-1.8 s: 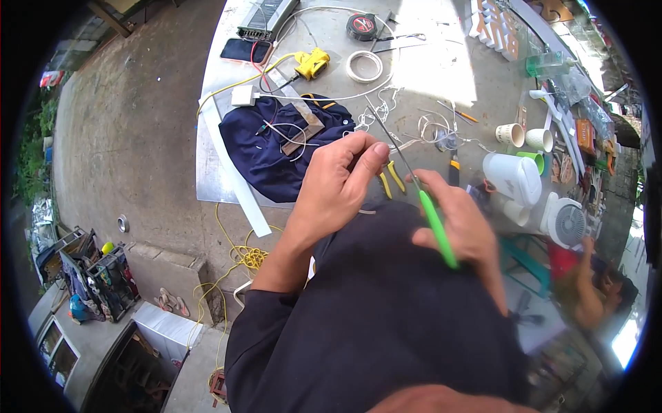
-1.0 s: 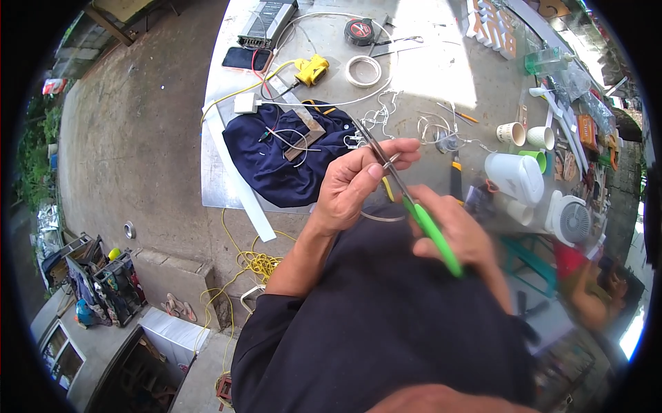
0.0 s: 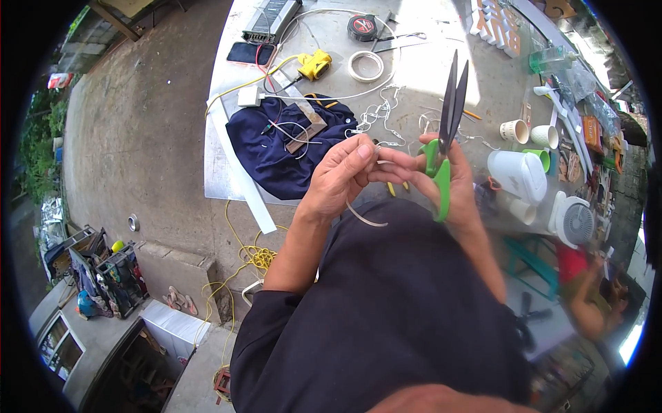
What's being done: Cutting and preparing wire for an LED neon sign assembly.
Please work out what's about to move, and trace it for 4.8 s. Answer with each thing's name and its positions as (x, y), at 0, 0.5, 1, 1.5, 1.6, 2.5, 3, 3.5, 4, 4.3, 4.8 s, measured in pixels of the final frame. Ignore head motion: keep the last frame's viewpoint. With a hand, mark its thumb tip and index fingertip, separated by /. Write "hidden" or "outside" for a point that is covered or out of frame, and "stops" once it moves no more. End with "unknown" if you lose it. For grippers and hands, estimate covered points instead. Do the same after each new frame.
green-handled scissors: (444, 145) (429, 147) (416, 152) (427, 142) (428, 139) (439, 137) (426, 128) (444, 151) (511, 161) (533, 170) (529, 164)
short thin wire piece: (354, 212) (376, 189) (381, 188) (366, 160) (351, 164) (312, 149) stops
clear twin-strand wire: (391, 163) (412, 164) (410, 173) (401, 162) (403, 161) (408, 155) (402, 147) (401, 156) (471, 181) (498, 190) (508, 190)
left hand: (361, 143)/(371, 164) (393, 163)/(396, 166) (399, 172)/(400, 168) (363, 158)/(365, 162) (350, 160)/(349, 161) (290, 110)/(279, 108) (393, 160)/(399, 158) (381, 145)/(392, 146) (463, 194)/(465, 188) (487, 198)/(486, 196) (504, 195)/(499, 202)
right hand: (411, 176)/(420, 137) (415, 172)/(426, 139) (405, 183)/(412, 144) (410, 166)/(423, 136) (411, 164)/(425, 135) (417, 158)/(434, 131) (409, 150)/(426, 120) (417, 178)/(434, 141) (475, 191)/(488, 149) (501, 196)/(515, 157) (507, 195)/(518, 155)

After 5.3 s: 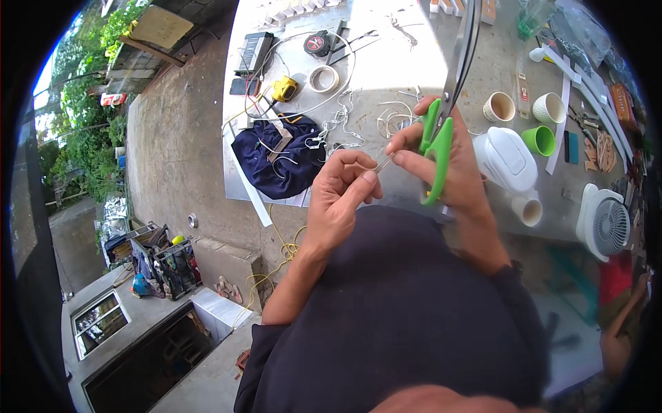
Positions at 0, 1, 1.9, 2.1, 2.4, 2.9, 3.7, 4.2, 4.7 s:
green-handled scissors: (445, 112) (468, 133) (458, 137) (461, 134) (462, 134) (472, 138) (435, 124) (433, 124) (436, 118)
clear twin-strand wire: (382, 164) (390, 169) (389, 171) (392, 168) (392, 167) (393, 172) (383, 165) (387, 164) (390, 169)
left hand: (369, 171)/(373, 168) (383, 181)/(386, 169) (382, 182)/(386, 167) (382, 184)/(389, 166) (387, 189)/(388, 169) (388, 190)/(388, 172) (377, 176)/(380, 163) (379, 177)/(383, 165) (385, 181)/(389, 167)
right hand: (398, 153)/(415, 109) (399, 169)/(430, 125) (394, 175)/(425, 135) (396, 172)/(427, 133) (396, 171)/(427, 132) (396, 177)/(431, 133) (394, 168)/(408, 120) (388, 167)/(400, 115) (394, 165)/(401, 114)

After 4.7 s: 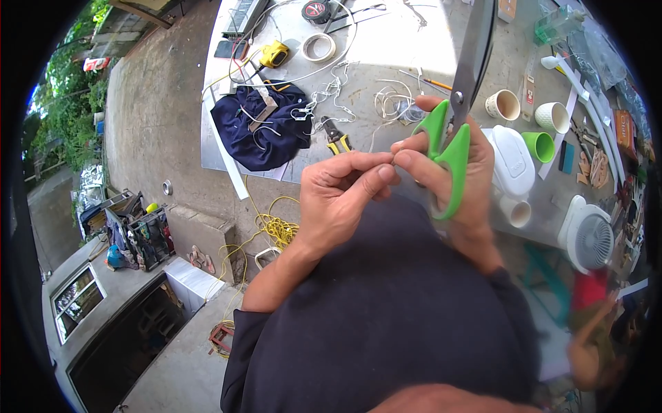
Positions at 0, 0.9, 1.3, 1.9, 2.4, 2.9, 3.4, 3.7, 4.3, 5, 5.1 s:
green-handled scissors: (456, 112) (503, 142) (494, 278) (378, 375) outside (278, 403) (390, 368) (446, 79) (293, 35) (340, 22) (346, 28)
clear twin-strand wire: (394, 159) (376, 149) (351, 168) (318, 199) (278, 206) (288, 191) (309, 184) (321, 154) (250, 113) (270, 99) (273, 103)
left hand: (387, 171)/(392, 155) (360, 161)/(364, 145) (335, 162)/(341, 142) (313, 175)/(309, 164) (284, 179)/(281, 164) (287, 173)/(290, 156) (294, 175)/(293, 157) (302, 176)/(307, 168) (256, 175)/(272, 168) (269, 163)/(287, 155) (272, 166)/(288, 157)
right hand: (401, 155)/(415, 99) (396, 148)/(443, 103) (364, 188)/(494, 122) (329, 251)/(509, 240) (297, 280)/(333, 395) (283, 257)/(438, 298) (340, 239)/(543, 192) (356, 105)/(433, 31) (232, 13)/outside outside outside

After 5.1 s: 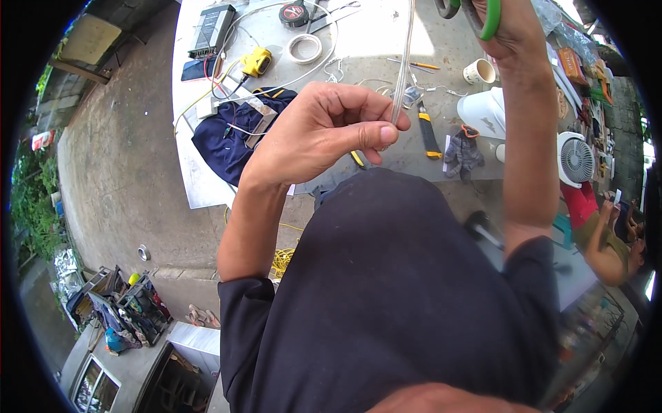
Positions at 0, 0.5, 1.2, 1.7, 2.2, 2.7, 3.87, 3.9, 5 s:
green-handled scissors: (478, 12) (447, 29) (430, 17) (470, 133) (432, 140) (418, 115) stops
clear twin-strand wire: (404, 62) (426, 82) (418, 70) (401, 5) (351, 13) (339, 36) (341, 41) (343, 42) (345, 37)
left hand: (399, 131)/(401, 125) (452, 143)/(446, 132) (438, 88)/(408, 55) (432, 22)/outside (387, 24)/outside (388, 46)/(329, 20) (382, 51)/(324, 25) (383, 50)/(324, 24) (381, 40)/(325, 18)
right hand: outside (409, 1)/outside (416, 13)/(406, 0) (480, 196)/(443, 128) (444, 213)/(413, 137) (421, 194)/(398, 107) (434, 210)/(397, 106) (436, 211)/(397, 106) (426, 213)/(396, 96)

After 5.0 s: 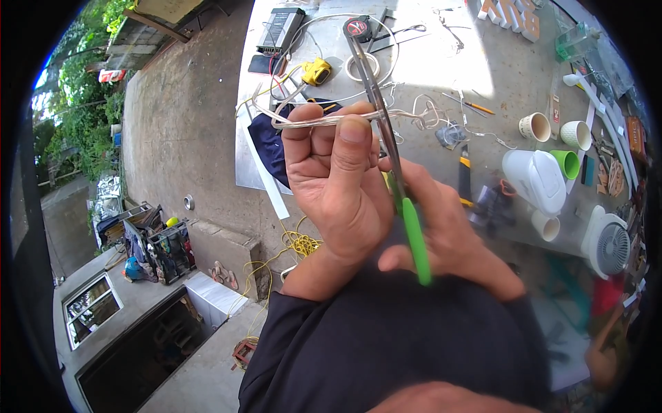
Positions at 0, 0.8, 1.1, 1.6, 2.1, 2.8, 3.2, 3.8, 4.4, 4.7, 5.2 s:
green-handled scissors: (398, 181) (398, 179) (404, 178) (415, 184) (415, 191) (426, 187) (428, 193) (422, 216) (416, 225) stops
clear twin-strand wire: (310, 123) (315, 121) (326, 116) (360, 150) (352, 136) (364, 157) (376, 165) (396, 177) (392, 191) stops
short clear wire offcut: hidden hidden hidden (377, 141) (333, 147) (391, 185) hidden hidden hidden hidden hidden
left hand: (342, 126)/(300, 99) (347, 131)/(310, 101) (355, 124)/(329, 100) (385, 147)/(371, 129) (329, 154)/(332, 148) (400, 184)/(398, 180) (367, 200)/(339, 176) (385, 194)/(416, 185) (384, 209)/(410, 198) (384, 212)/(408, 205) (383, 209)/(395, 215)
right hand: (372, 273)/(385, 161) (371, 267)/(389, 163) (378, 251)/(398, 162) (396, 230)/(413, 174) (404, 233)/(415, 185) (417, 239)/(419, 186) (422, 248)/(418, 193) (445, 281)/(406, 223) (442, 291)/(399, 227) (440, 294)/(397, 228) (420, 283)/(404, 227)

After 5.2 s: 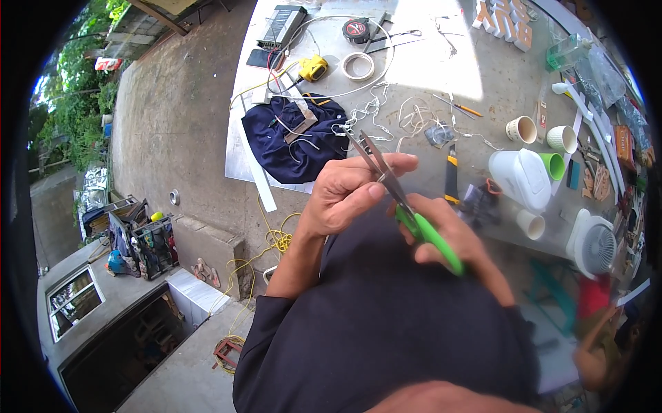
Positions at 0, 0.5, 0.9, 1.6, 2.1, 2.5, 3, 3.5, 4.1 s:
green-handled scissors: (404, 205) (455, 182) (441, 159) (438, 142) (445, 143) (455, 144) (457, 146) (448, 144) (445, 144)
clear twin-strand wire: (382, 179) (370, 166) (401, 192) (299, 133) (293, 134) stops
short clear wire offcut: hidden hidden hidden hidden hidden hidden (358, 147) (386, 157) (406, 167)
left hand: (375, 188)/(386, 197) (361, 175)/(367, 192) (386, 191)/(408, 197) (307, 127)/(303, 131) (350, 175)/(342, 166) (364, 173)/(359, 163) (360, 155)/(357, 153) (381, 166)/(377, 150) (404, 174)/(402, 165)
right hand: (412, 260)/(394, 211) (427, 251)/(428, 172) (415, 192)/(427, 148) (416, 169)/(424, 136) (420, 168)/(431, 137) (433, 169)/(444, 139) (442, 173)/(449, 143) (433, 170)/(441, 141) (414, 169)/(433, 139)

